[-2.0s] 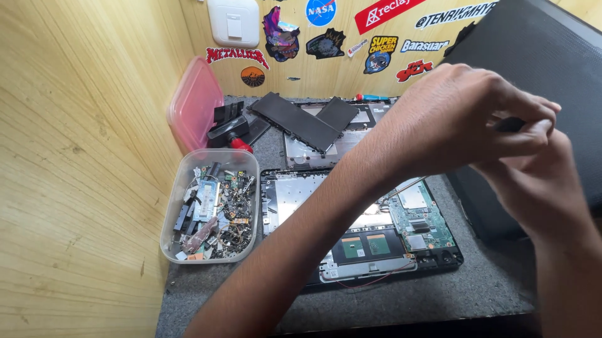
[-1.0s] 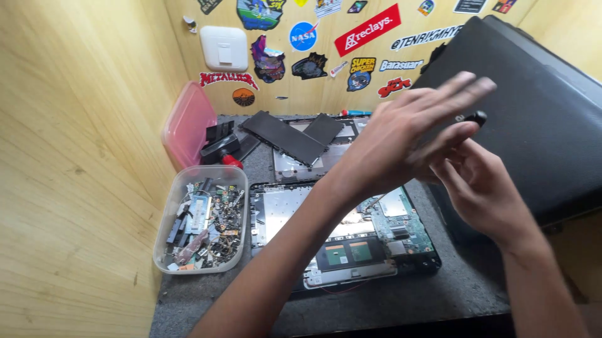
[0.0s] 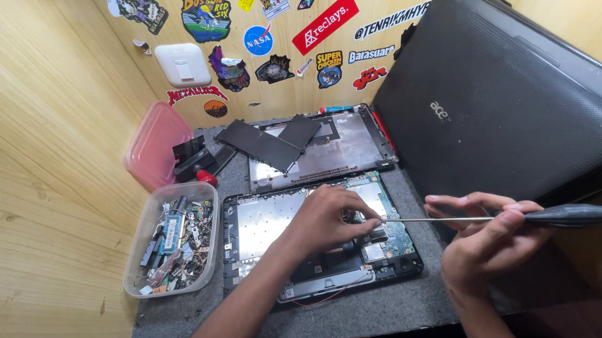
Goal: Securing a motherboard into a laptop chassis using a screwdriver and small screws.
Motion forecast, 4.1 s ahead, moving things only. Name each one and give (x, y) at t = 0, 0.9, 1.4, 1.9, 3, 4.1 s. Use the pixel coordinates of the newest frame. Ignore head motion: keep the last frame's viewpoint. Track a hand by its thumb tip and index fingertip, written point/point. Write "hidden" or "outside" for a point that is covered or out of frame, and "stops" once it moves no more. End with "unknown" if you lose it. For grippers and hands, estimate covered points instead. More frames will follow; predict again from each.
long black-handled screwdriver: (503, 219) (491, 219) (443, 161) (426, 165) (431, 161) (438, 164)
left hand: (381, 226)/(381, 223) (350, 198)/(356, 197) (325, 175)/(328, 174) (324, 177)/(328, 177) (344, 190)/(342, 184) (334, 186)/(336, 165)
right hand: (518, 210)/(514, 208) (528, 210)/(515, 205) (440, 148)/(411, 151) (419, 141)/(398, 180) (423, 125)/(399, 169) (434, 125)/(405, 169)

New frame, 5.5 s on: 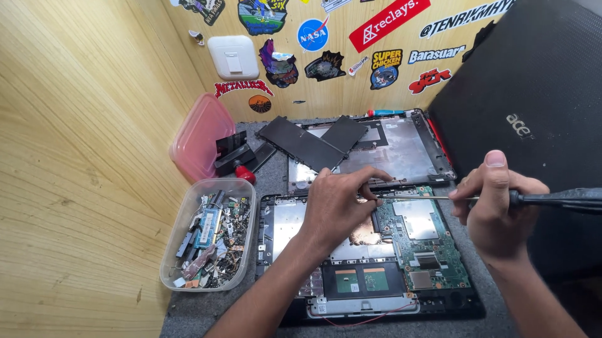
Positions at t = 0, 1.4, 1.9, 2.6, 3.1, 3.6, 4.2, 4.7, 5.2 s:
long black-handled screwdriver: (499, 198) (501, 190) (482, 198) (490, 156) (460, 151) (447, 157) (441, 157) (426, 154) (470, 134)
left hand: (374, 199)/(389, 178) (376, 197)/(386, 180) (362, 192)/(384, 177) (370, 194)/(376, 152) (382, 211)/(373, 160) (385, 210)/(377, 178) (382, 211)/(379, 184) (378, 187)/(385, 182) (380, 182)/(379, 179)
right hand: (495, 153)/(458, 202) (500, 146)/(460, 195) (462, 158)/(435, 195) (467, 115)/(447, 167) (454, 114)/(427, 172) (437, 120)/(413, 176) (423, 122)/(410, 176) (393, 136)/(402, 168) (456, 105)/(439, 144)

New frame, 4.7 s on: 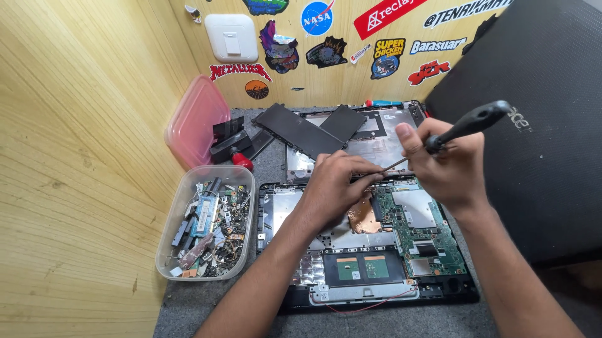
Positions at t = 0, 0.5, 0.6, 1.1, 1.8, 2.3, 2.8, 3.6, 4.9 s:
long black-handled screwdriver: (431, 145) (474, 126) (486, 120) (489, 116) (510, 118) (498, 125) (516, 127) (511, 132) (475, 134)
small screw: hidden (378, 166) (381, 159) (375, 157) (382, 146) (377, 161) (393, 144) (387, 148) (355, 147)
left hand: (379, 177)/(385, 172) (381, 172)/(379, 169) (377, 170)/(378, 169) (378, 164)/(378, 161) (379, 162)/(379, 161) (378, 166)/(374, 169) (371, 160)/(370, 165) (372, 168)/(376, 164) (350, 141)/(357, 148)
right hand: (398, 125)/(405, 158) (463, 96)/(442, 135) (479, 88)/(452, 132) (490, 84)/(462, 127) (513, 82)/(475, 127) (504, 88)/(466, 133) (539, 90)/(498, 132) (524, 95)/(483, 137) (464, 99)/(439, 136)

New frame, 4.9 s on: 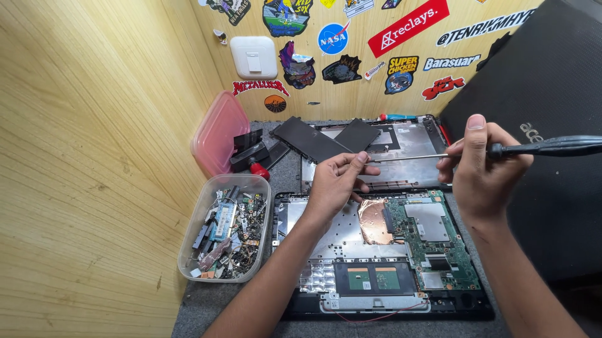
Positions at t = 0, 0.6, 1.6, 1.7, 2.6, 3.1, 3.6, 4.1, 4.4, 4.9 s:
long black-handled screwdriver: (487, 151) (486, 154) (516, 141) (503, 138) (465, 144) (458, 148) (461, 147) (456, 148) (448, 149) (434, 144)
small screw: (369, 161) (370, 160) (411, 182) (417, 186) (390, 195) (388, 196) (387, 198) (389, 198) (386, 200) (391, 198)
left hand: (364, 155)/(371, 161) (366, 155)/(371, 167) (402, 211)/(387, 194) (401, 214)/(387, 191) (397, 218)/(383, 183) stops
right hand: (476, 117)/(451, 152) (473, 119)/(455, 156) (511, 107)/(478, 158) (491, 105)/(467, 158) (445, 117)/(436, 164) (436, 123)/(430, 168) (439, 122)/(431, 166) (432, 125)/(428, 168) (417, 136)/(422, 170) (398, 151)/(412, 169)

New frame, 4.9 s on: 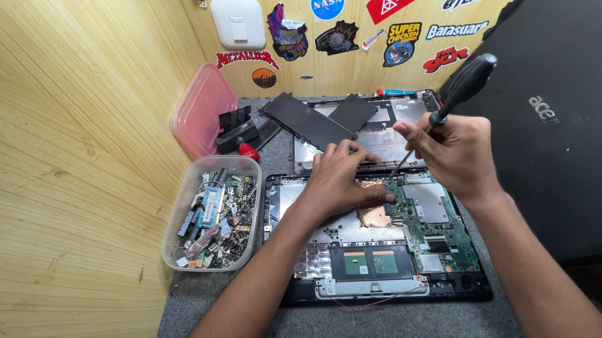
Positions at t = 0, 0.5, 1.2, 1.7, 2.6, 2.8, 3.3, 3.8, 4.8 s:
long black-handled screwdriver: (437, 119) (460, 109) (465, 109) (473, 110) (504, 103) (493, 105) (514, 100) (492, 108) (512, 103)
small screw: (389, 178) (392, 174) (390, 172) (387, 165) (391, 147) (388, 155) (390, 145) (386, 146) (392, 152)
left hand: (394, 200)/(380, 162) (389, 178)/(390, 174) (385, 174)/(386, 168) (382, 169)/(387, 163) (381, 157)/(380, 154) (382, 157)/(386, 154) (365, 153)/(364, 160) (375, 158)/(379, 156) (388, 166)/(383, 160)
right hand: (398, 127)/(412, 148) (418, 113)/(422, 137) (425, 96)/(423, 137) (433, 96)/(427, 137) (467, 82)/(450, 118) (455, 89)/(440, 124) (484, 74)/(454, 116) (481, 80)/(454, 123) (479, 79)/(452, 118)

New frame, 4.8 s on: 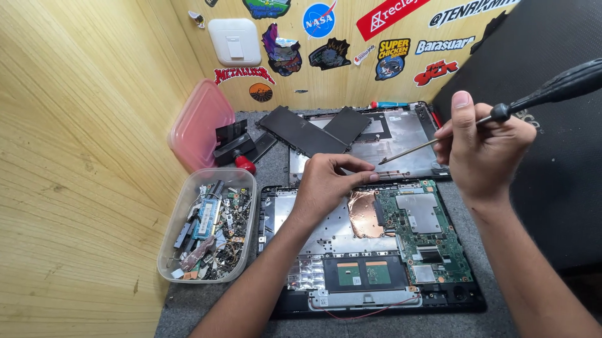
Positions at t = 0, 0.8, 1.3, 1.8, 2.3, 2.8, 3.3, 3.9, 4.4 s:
long black-handled screwdriver: (494, 115) (488, 117) (434, 134) (468, 119) (471, 117) (474, 115) (505, 109) (481, 117) (468, 123)
small screw: (382, 162) (383, 161) (377, 166) (372, 171) (375, 168) (377, 166) (385, 158) (375, 166) (371, 167)
left hand: (379, 176)/(375, 170) (369, 166)/(372, 163) (361, 167)/(366, 159) (365, 163)/(367, 154) (373, 171)/(374, 171) (369, 172)/(371, 166) (370, 167)/(368, 170) stops
right hand: (461, 92)/(438, 129) (454, 94)/(435, 131) (399, 116)/(396, 142) (436, 99)/(419, 139) (442, 97)/(424, 135) (446, 98)/(424, 134) (480, 87)/(451, 130) (448, 98)/(431, 136) (427, 111)/(422, 142)

